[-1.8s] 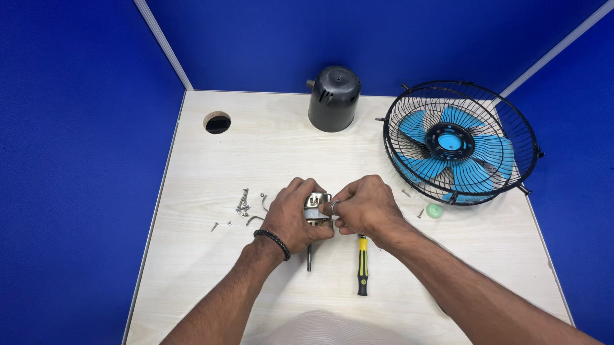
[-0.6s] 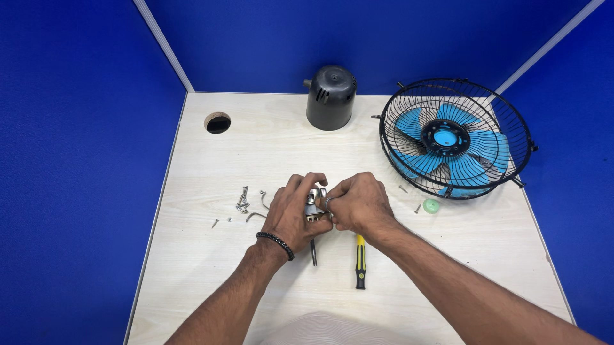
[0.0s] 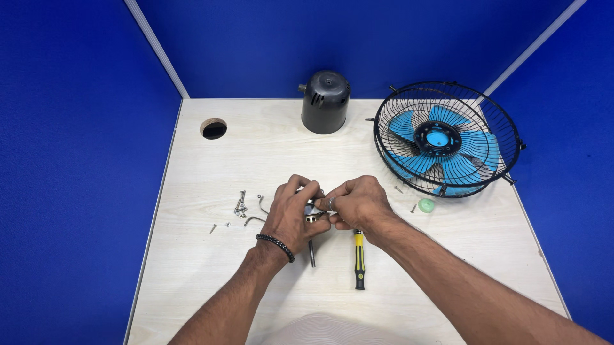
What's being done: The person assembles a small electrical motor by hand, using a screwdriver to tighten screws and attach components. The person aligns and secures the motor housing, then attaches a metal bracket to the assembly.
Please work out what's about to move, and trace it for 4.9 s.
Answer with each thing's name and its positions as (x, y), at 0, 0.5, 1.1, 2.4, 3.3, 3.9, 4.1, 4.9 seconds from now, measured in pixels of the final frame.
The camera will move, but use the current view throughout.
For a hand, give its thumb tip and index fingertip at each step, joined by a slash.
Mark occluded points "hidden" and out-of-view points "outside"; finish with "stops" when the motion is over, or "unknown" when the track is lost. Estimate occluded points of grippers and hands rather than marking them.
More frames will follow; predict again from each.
metal fan motor with shaft: (311, 210) (308, 202) (309, 202) (313, 204) (314, 204) (312, 203) (313, 200) (310, 197)
yellow and black screwdriver: (359, 257) (359, 257) (357, 249) (356, 228) (346, 224) (344, 222) (337, 215) (338, 209)
left hand: (327, 223)/(321, 202) (322, 207)/(312, 194) (323, 198)/(312, 191) (315, 191)/(313, 191) (313, 188)/(311, 189) (313, 190)/(310, 188) (313, 188)/(310, 187) (306, 182)/(305, 183)
right hand: (320, 206)/(329, 208) (344, 221)/(358, 231) (351, 271)/(367, 258) (353, 237)/(349, 226) (345, 236)/(346, 222) (334, 228)/(340, 227) (339, 221)/(331, 226) (339, 197)/(332, 220)

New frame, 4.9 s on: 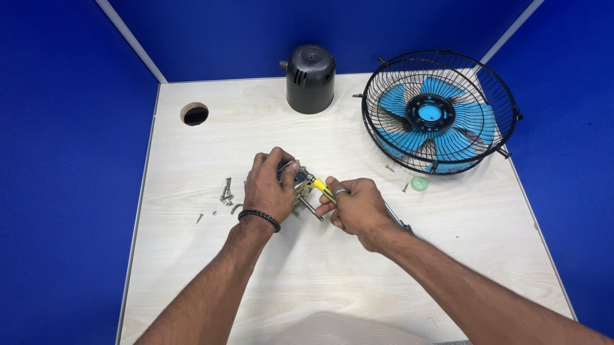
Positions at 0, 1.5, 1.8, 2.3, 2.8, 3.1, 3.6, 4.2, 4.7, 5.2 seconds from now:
yellow and black screwdriver: (325, 191) (322, 188) (322, 187) (316, 183) (316, 183) (317, 185) (328, 197) (331, 199) (335, 183) (342, 191)
left hand: (293, 165)/(292, 166) (290, 163)/(292, 165) (291, 163)/(292, 164) (290, 164)/(292, 164) (291, 163)/(292, 164) (291, 165)/(293, 165) (295, 170)/(295, 166) (300, 171)/(293, 163) (312, 185)/(291, 158) (309, 203)/(286, 166)
right hand: (326, 179)/(321, 203) (323, 181)/(322, 208) (314, 193)/(328, 194) (319, 184)/(324, 203) (317, 188)/(321, 200) (323, 182)/(321, 207) (331, 188)/(323, 205) (330, 187)/(324, 207) (333, 186)/(335, 202) (338, 209)/(353, 198)

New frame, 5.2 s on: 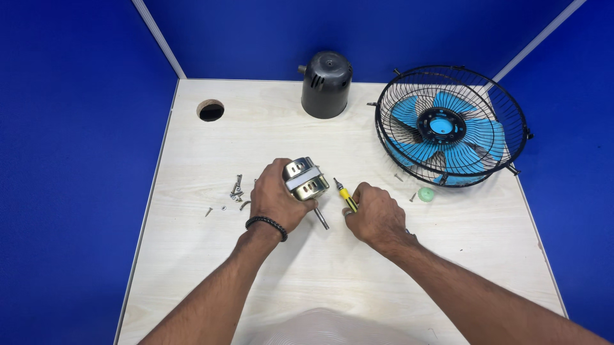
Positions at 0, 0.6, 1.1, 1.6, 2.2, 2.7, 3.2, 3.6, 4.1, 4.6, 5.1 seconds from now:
metal fan motor with shaft: (304, 179) (317, 187) (316, 172) (320, 178) (320, 176) (321, 220) (315, 179) (316, 181) (310, 184) (311, 181) (311, 180)
yellow and black screwdriver: (348, 198) (351, 193) (358, 185) (358, 185) (358, 185) (358, 185) hidden hidden hidden hidden hidden
long metal bolt: hidden hidden hidden (223, 191) (237, 171) (252, 151) (331, 174) hidden hidden hidden hidden
left hand: (317, 208)/(296, 171) (326, 210)/(312, 165) (329, 200)/(310, 172) (327, 203)/(315, 175) (331, 205)/(316, 189) (329, 201)/(313, 174) (338, 205)/(314, 163) (337, 209)/(316, 164) (341, 210)/(312, 159) (324, 208)/(299, 171) (323, 208)/(303, 176)
right hand: (344, 216)/(359, 207) (358, 207)/(358, 188) (254, 182)/(248, 178) (240, 184)/(235, 185) (238, 184)/(227, 182) (270, 164)/(259, 156) (345, 178)/(338, 170) (340, 185)/(331, 174) (327, 185)/(322, 176) (325, 191)/(325, 169) (327, 188)/(334, 174)

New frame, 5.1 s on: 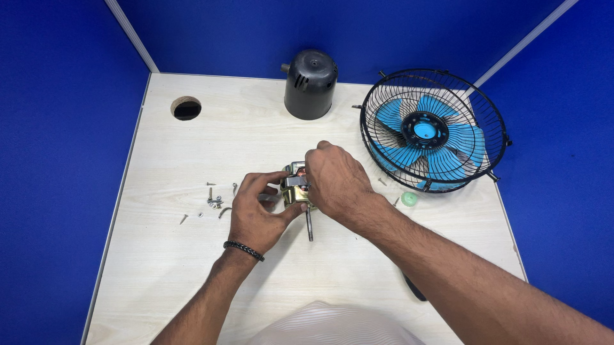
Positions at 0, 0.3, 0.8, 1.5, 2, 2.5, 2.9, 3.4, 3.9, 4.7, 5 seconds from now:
metal fan motor with shaft: (296, 183) (299, 187) (296, 189) (305, 178) (309, 180) (312, 181) (315, 181) (319, 178) (316, 180) (313, 184) (311, 186)
left hand: (309, 213)/(288, 179) (288, 197)/(289, 176) (288, 188)/(283, 170) (300, 181)/(294, 171) (312, 183)/(306, 173) (316, 176)/(310, 164) (317, 171)/(314, 165) (321, 175)/(320, 159) (310, 170)/(314, 157) (302, 180)/(310, 165) (305, 182)/(308, 168)
right hand: (313, 192)/(319, 177) (320, 189)/(316, 170) (305, 185)/(307, 168) (315, 191)/(320, 186) (323, 185)/(328, 181) (332, 186)/(334, 174) (330, 179)/(338, 170) (334, 184)/(340, 167) (326, 185)/(328, 173) (318, 188)/(322, 165) (318, 184)/(320, 172)

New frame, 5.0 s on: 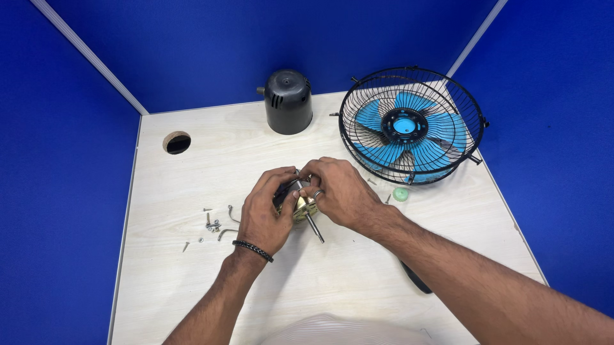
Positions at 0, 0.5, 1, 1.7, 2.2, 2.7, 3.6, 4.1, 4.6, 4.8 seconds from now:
left hand: (293, 193)/(295, 179) (310, 210)/(297, 190) (307, 203)/(299, 188) (295, 218)/(281, 192) (298, 223)/(284, 198) (308, 221)/(293, 196) (310, 203)/(299, 172) (321, 211)/(315, 195) stops
right hand: (305, 193)/(307, 181) (311, 203)/(314, 192) (315, 191)/(314, 187) (226, 218)/(220, 220) (229, 222)/(223, 214) (226, 222)/(226, 216) (303, 175)/(310, 167) (328, 200)/(330, 193) (333, 197)/(328, 190) (334, 196)/(331, 189)

